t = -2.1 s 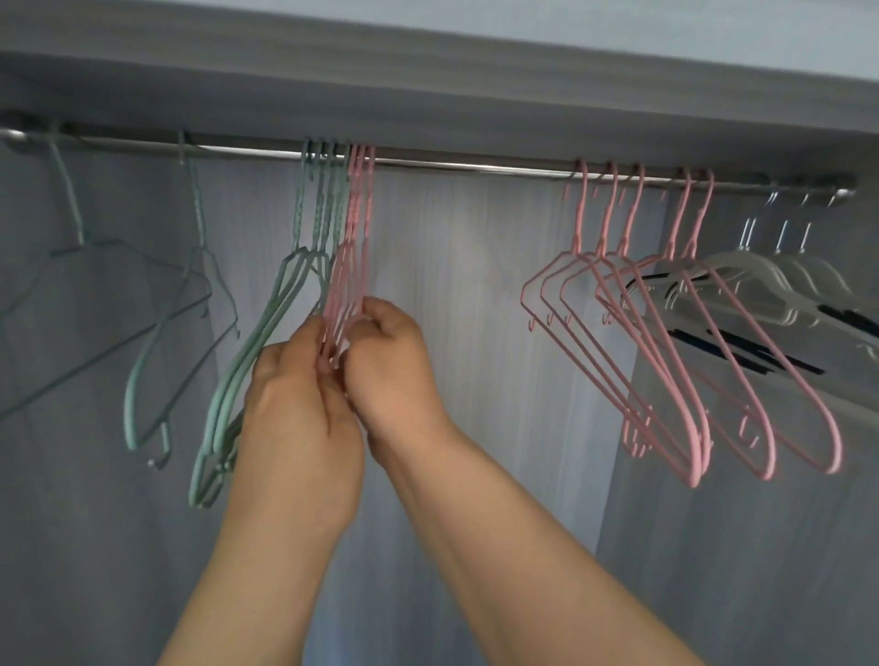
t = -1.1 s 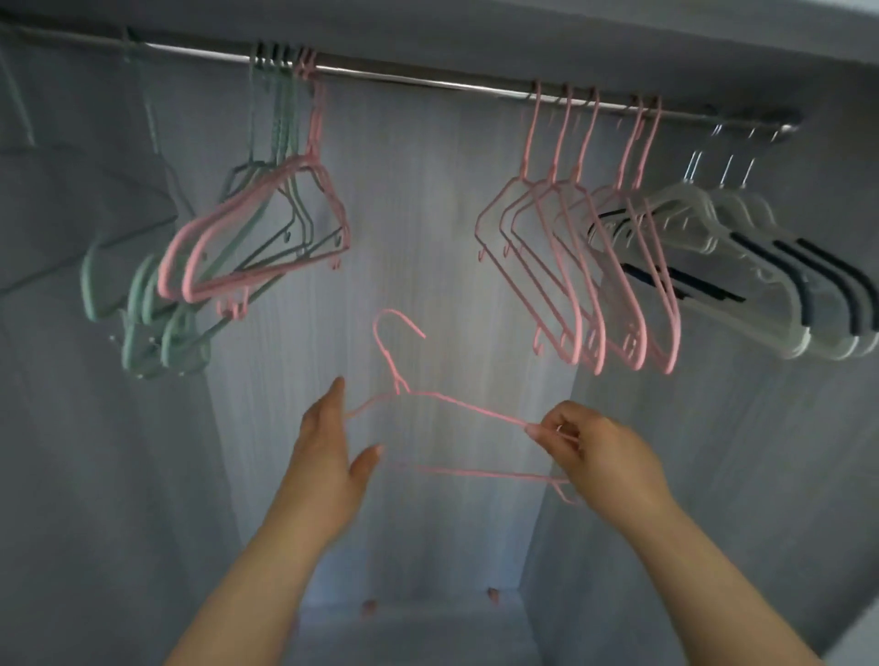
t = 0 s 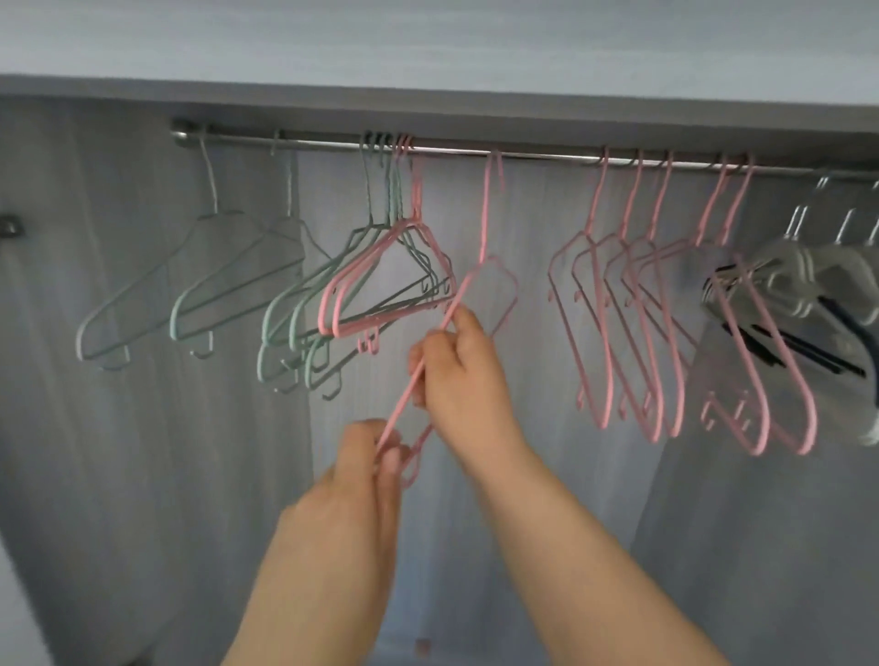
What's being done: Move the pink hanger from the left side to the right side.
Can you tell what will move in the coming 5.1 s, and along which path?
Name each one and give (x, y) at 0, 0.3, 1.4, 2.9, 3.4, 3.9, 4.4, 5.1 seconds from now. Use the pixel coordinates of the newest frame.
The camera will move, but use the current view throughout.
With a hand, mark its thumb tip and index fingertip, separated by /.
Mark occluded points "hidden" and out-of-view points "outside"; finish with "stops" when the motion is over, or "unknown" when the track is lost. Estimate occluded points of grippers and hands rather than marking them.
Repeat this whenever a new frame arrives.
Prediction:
pink wire hanger: (460, 316) (491, 287) (497, 299) stops
pink wire hanger: (391, 282) (391, 282) (361, 276) (452, 498) (372, 481) (381, 373) (451, 265) (447, 293)
pink wire hanger: (378, 275) (378, 275) (378, 275) (378, 275) (378, 275) (378, 275) (378, 275) (348, 262)
left hand: (409, 472)/(414, 441) (454, 398)/(458, 325) (324, 343)/(342, 309) (352, 483)/(338, 414) (157, 531)/(199, 522) (255, 480)/(290, 438) (392, 385)/(406, 318) (256, 284)/(267, 288)
right hand: (429, 331)/(419, 332) (491, 269)/(470, 270) (380, 279)/(356, 266) (514, 491)/(539, 517) (509, 467)/(514, 483) (317, 393)/(341, 365) (439, 259)/(424, 263) (359, 371)/(374, 286)

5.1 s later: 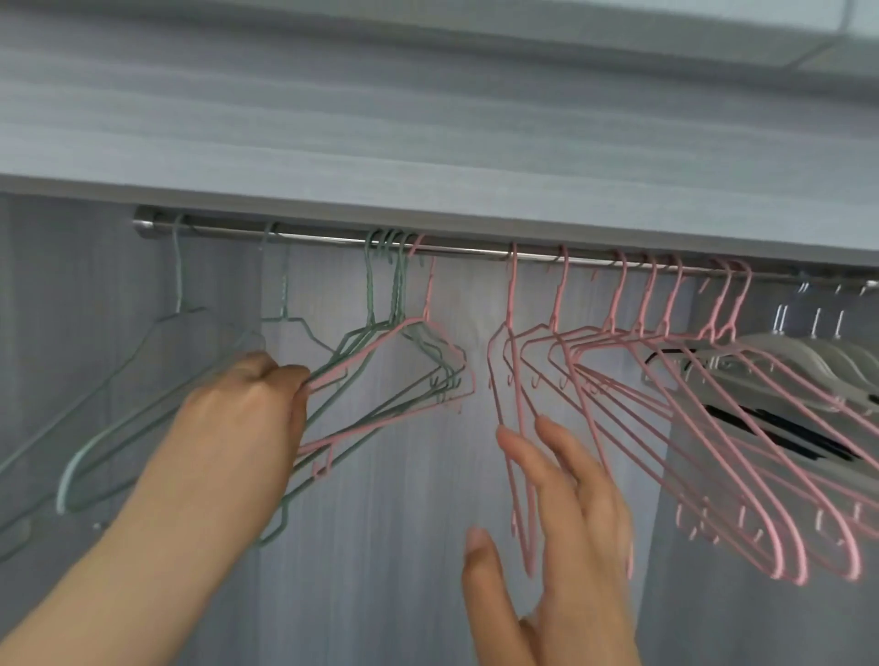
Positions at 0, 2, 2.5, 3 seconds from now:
pink wire hanger: (378, 378) outside (374, 579) (419, 407)
left hand: (270, 417)/(282, 421) outside outside (279, 636)/(304, 515)
right hand: (463, 552)/(473, 432) outside (333, 651)/(311, 647) (372, 451)/(340, 448)

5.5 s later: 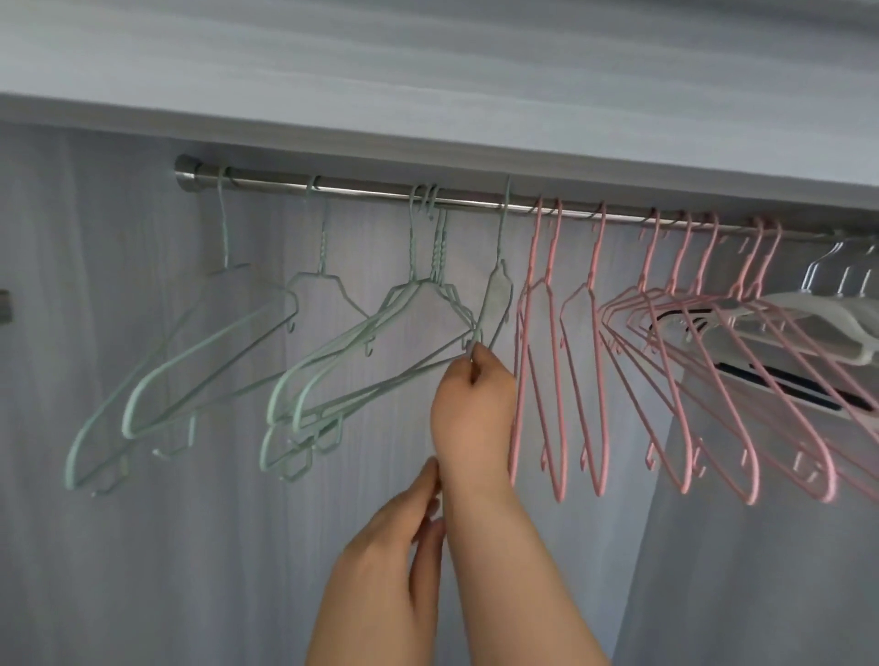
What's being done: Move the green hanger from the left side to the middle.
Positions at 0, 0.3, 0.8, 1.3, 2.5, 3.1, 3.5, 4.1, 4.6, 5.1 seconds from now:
green wire hanger: (488, 330) (493, 352) (518, 378) stops
green wire hanger: (378, 364) (378, 364) (378, 364) (321, 338) (389, 409) (400, 610) (413, 570) (437, 499) (460, 429) (465, 385)
left hand: (447, 520)/(462, 451) (460, 497)/(479, 456) (310, 375)/(315, 319) (265, 356)/(298, 372) (210, 579)/(276, 552) (282, 614)/(253, 528) unknown
right hand: (465, 359)/(464, 337) (482, 381)/(467, 379) (360, 348)/(402, 318) (296, 361)/(309, 332) (365, 432)/(362, 422) (510, 621)/(524, 635) unknown

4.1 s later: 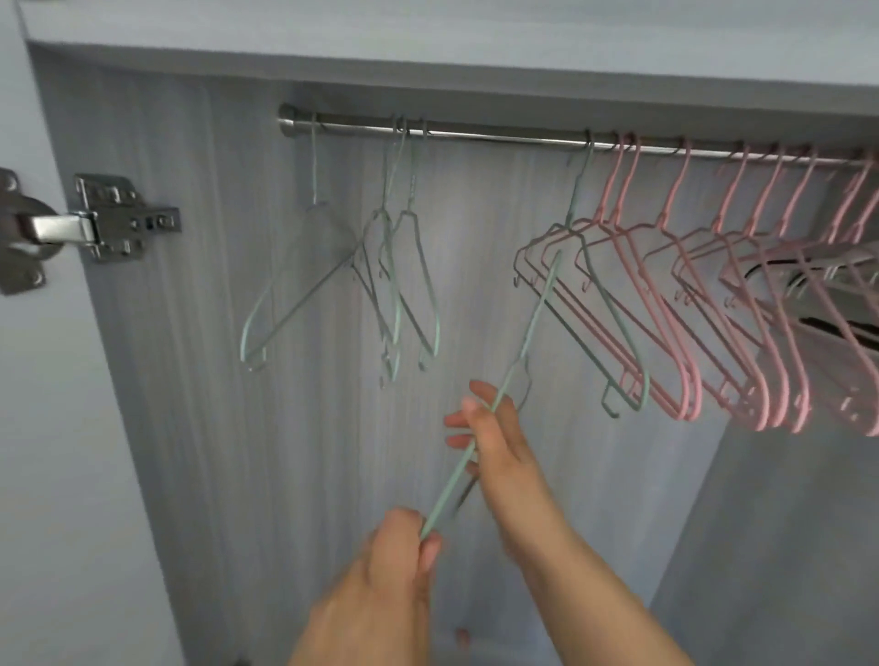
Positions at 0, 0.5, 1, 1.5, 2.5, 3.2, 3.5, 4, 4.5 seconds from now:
green wire hanger: (486, 402) (510, 339) (516, 304) (519, 292) (520, 303) stops
green wire hanger: (415, 282) (415, 282) (415, 282) (415, 282) (415, 282) (415, 282) (374, 276) (438, 258) (502, 399)

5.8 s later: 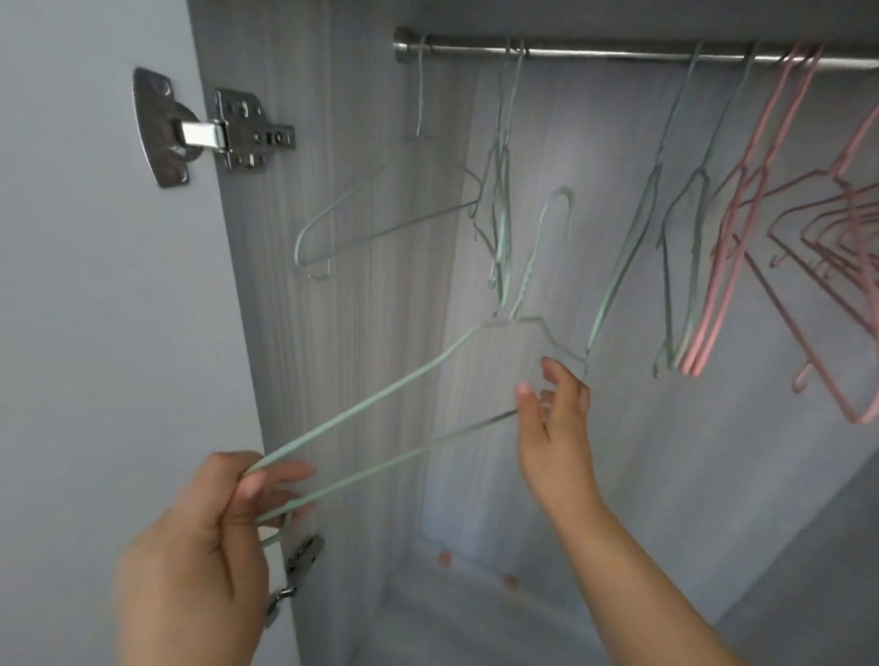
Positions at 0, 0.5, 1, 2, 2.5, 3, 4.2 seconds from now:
green wire hanger: (433, 405) (498, 375) (533, 294) (585, 249) stops
green wire hanger: (503, 227) (503, 227) (503, 227) (488, 218) (506, 219) (543, 247) (525, 229)
right hand: (519, 387)/(535, 358) (489, 337)/(498, 300) (533, 286)/(524, 260) (431, 229)/(469, 167) (467, 230)/(455, 197) (492, 256)/(526, 229) (370, 309)/(395, 223)

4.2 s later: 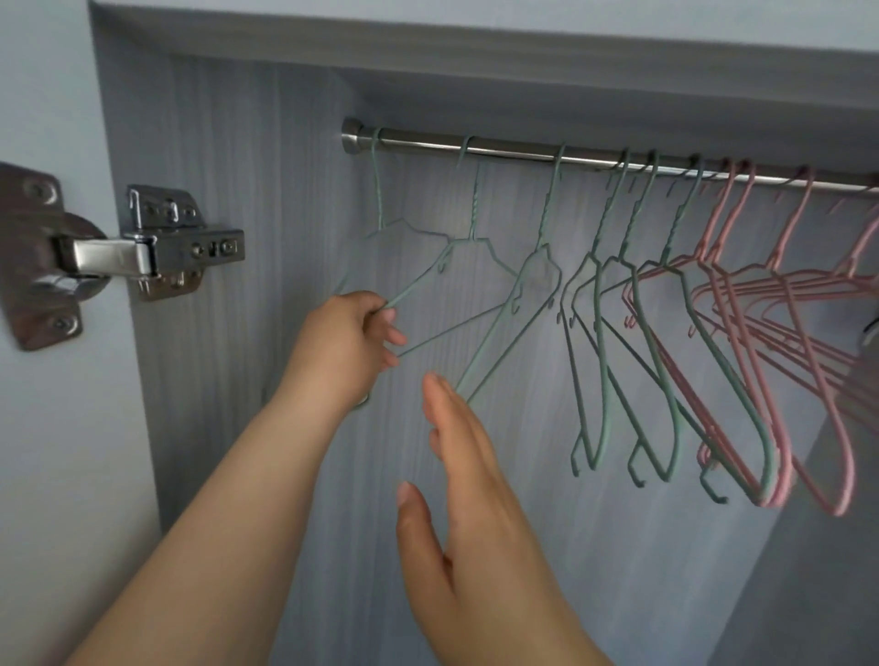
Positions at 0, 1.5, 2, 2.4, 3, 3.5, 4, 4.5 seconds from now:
green wire hanger: (433, 302) (439, 605) (523, 587) (422, 510) (397, 273) (404, 295) (384, 279) (384, 279)
left hand: (386, 308)/(398, 325) outside outside outside/(416, 627) (327, 368)/(347, 299) (368, 416)/(378, 363) unknown
right hand: (399, 493)/(425, 366) (538, 536)/(551, 560) (570, 604)/(541, 618) (421, 544)/(405, 529) (374, 304)/(363, 278) (370, 320)/(383, 307) (329, 320)/(324, 251) (309, 331)/(356, 285)

